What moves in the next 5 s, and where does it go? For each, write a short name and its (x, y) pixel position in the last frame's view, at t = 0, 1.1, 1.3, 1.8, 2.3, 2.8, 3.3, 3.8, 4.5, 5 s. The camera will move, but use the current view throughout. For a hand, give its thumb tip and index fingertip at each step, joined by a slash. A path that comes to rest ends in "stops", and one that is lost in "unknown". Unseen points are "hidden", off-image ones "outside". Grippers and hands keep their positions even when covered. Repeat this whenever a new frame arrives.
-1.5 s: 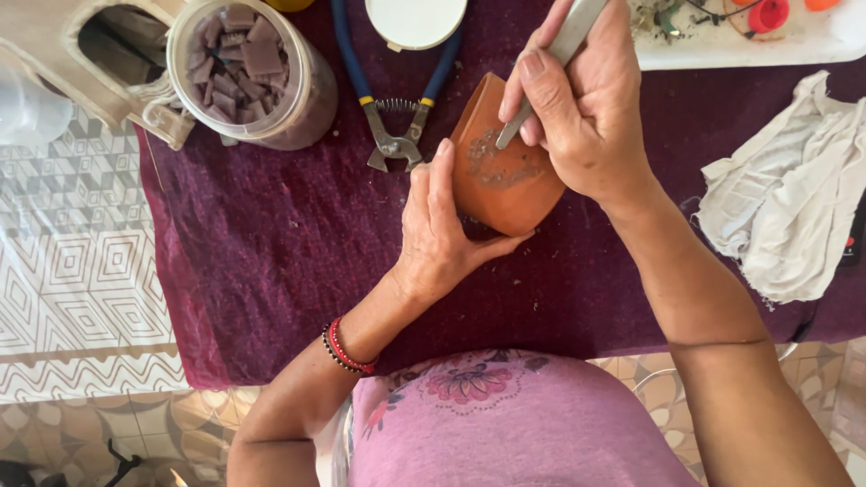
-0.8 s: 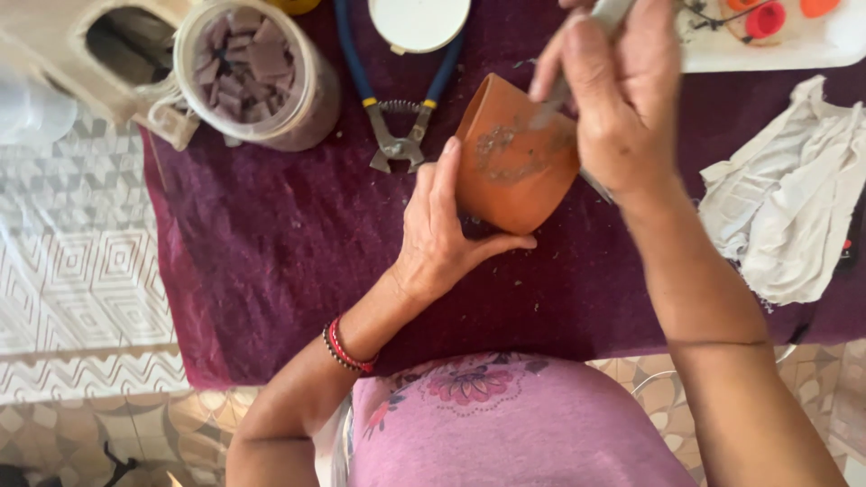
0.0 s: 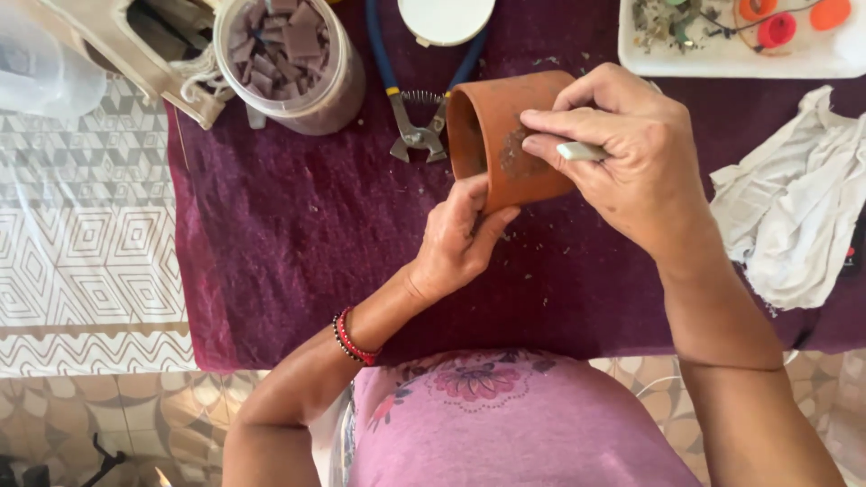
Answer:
metal knife: (571, 150) (548, 215) (555, 214) (580, 207) (721, 176) (721, 150) (630, 88) (550, 65) (533, 71) (539, 75)
left hand: (508, 215)/(496, 178) (515, 225)/(511, 194) (519, 223)/(512, 193) (519, 223)/(512, 194) (496, 203)/(485, 177) (494, 199)/(483, 170) (511, 207)/(481, 164) (500, 197)/(485, 163) (497, 194)/(487, 171) (498, 195)/(483, 172)
right hand: (522, 141)/(523, 111) (542, 159)/(552, 168) (545, 165)/(553, 166) (563, 159)/(564, 168) (678, 135)/(658, 151) (681, 104)/(631, 110) (580, 85)/(568, 72) (553, 40)/(547, 40) (514, 51)/(536, 41) (519, 53)/(526, 49)

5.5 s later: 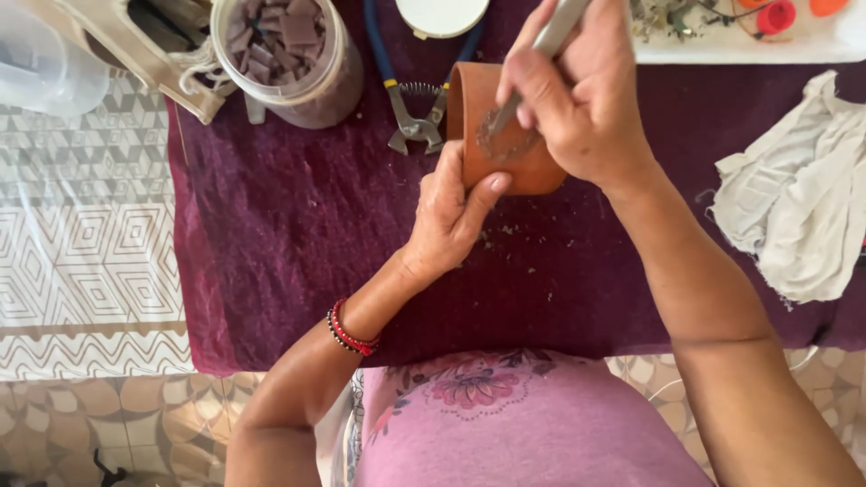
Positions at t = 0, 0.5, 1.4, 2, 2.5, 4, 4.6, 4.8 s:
metal knife: (541, 51) (538, 53) (541, 63) (538, 63) (529, 71) (532, 67) (531, 69) (524, 68)
right hand: (510, 46)/(526, 9) (509, 49)/(533, 11) (514, 49)/(522, 48) (508, 53)/(531, 32) (498, 71)/(524, 57) (503, 62)/(525, 52) (500, 64)/(520, 60) (492, 62)/(512, 62)

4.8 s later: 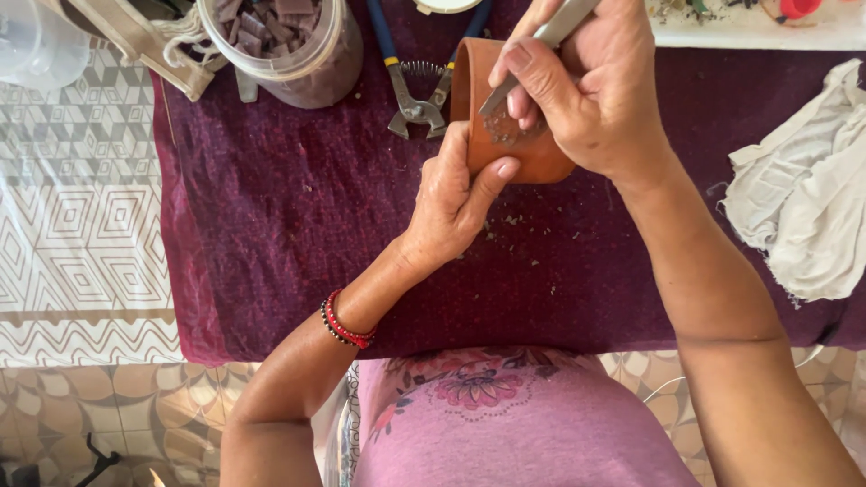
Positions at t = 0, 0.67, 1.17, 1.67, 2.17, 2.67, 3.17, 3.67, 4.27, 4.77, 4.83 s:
right hand: (507, 35)/(529, 37) (507, 39)/(538, 30) (500, 55)/(527, 46) (499, 48)/(522, 47) (505, 43)/(532, 36) (507, 50)/(535, 41) (498, 57)/(520, 45) (508, 38)/(538, 23) stops

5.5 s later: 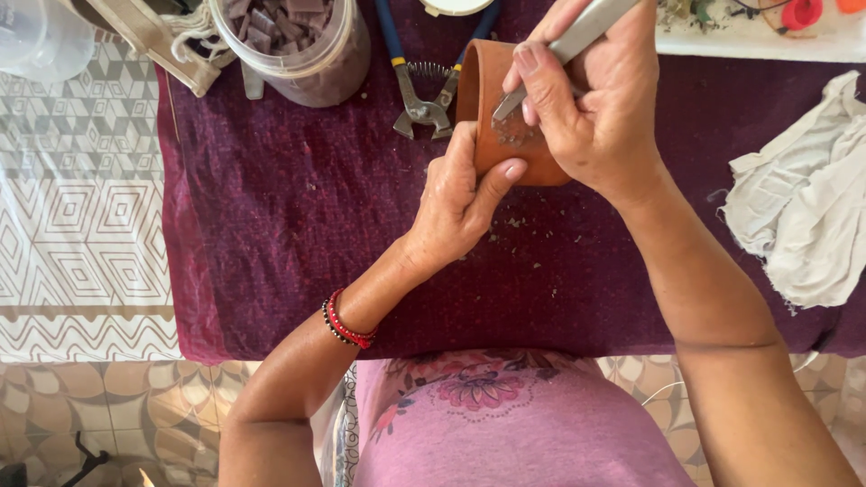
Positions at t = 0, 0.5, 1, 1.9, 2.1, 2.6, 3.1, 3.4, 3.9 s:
metal knife: (562, 49) (541, 72) (559, 47) (558, 46) (553, 48) (554, 47) (544, 49) (542, 52) (551, 42)
right hand: (522, 42)/(556, 33) (506, 65)/(530, 51) (525, 39)/(557, 31) (526, 38)/(556, 28) (519, 42)/(546, 35) (520, 37)/(546, 35) (507, 40)/(525, 54) (505, 49)/(525, 49) (513, 37)/(524, 61)

